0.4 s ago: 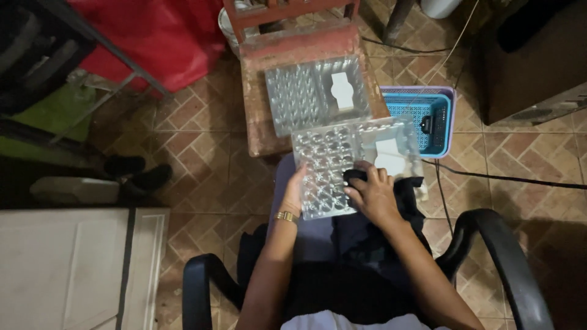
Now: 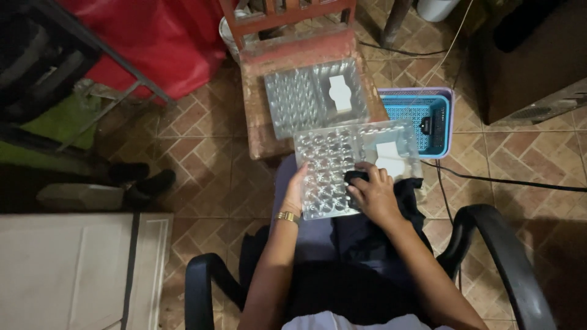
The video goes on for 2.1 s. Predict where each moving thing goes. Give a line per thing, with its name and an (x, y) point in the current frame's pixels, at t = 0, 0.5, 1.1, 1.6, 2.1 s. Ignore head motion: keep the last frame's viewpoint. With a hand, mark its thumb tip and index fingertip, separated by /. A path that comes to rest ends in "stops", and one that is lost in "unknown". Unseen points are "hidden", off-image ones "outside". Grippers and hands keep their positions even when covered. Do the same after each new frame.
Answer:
right hand: (348, 189)/(352, 183) (365, 184)/(361, 182) (335, 194)/(343, 185) stops

